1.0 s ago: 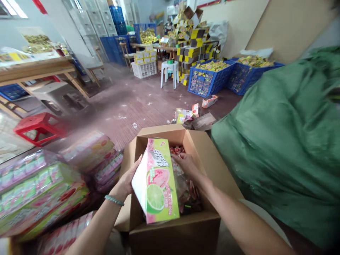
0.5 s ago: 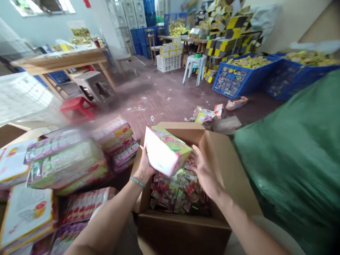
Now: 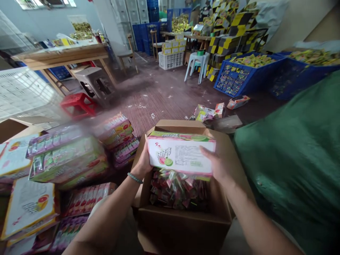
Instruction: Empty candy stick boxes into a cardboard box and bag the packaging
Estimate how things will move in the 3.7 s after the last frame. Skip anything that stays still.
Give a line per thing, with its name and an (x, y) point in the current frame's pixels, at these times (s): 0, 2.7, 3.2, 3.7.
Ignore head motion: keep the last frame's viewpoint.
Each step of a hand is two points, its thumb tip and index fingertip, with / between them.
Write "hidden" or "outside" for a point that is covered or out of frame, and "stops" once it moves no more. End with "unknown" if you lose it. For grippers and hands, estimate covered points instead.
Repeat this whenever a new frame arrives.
green guava candy box: (66, 159) hidden (22, 168) (40, 191)
left hand: (145, 135)/(160, 135) (80, 148)/(82, 145) (82, 148)/(75, 148) (122, 157)/(126, 135)

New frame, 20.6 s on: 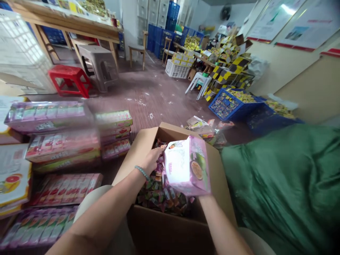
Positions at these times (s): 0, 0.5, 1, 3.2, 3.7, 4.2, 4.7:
purple passion fruit candy box: hidden hidden (176, 154) (200, 152) (196, 145) (193, 128) hidden
left hand: (166, 147)/(164, 150) (165, 143)/(163, 148) (163, 141)/(161, 138) (160, 143)/(159, 145) (169, 166)/(167, 168) (154, 157)/(151, 154) (90, 149)/(90, 148)

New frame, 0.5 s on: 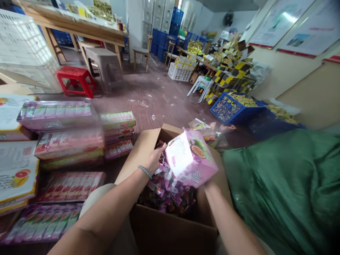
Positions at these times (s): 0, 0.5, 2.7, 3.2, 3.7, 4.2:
purple passion fruit candy box: hidden (179, 155) (203, 153) (199, 147) (196, 130) hidden
left hand: (168, 144)/(166, 149) (166, 142)/(164, 139) (163, 144)/(162, 146) (171, 167)/(169, 169) (157, 158)/(154, 155) (96, 148)/(96, 147)

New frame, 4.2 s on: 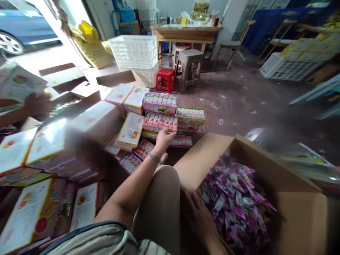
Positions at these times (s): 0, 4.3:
right hand: (191, 210)/(187, 192) (321, 212)/(314, 209)

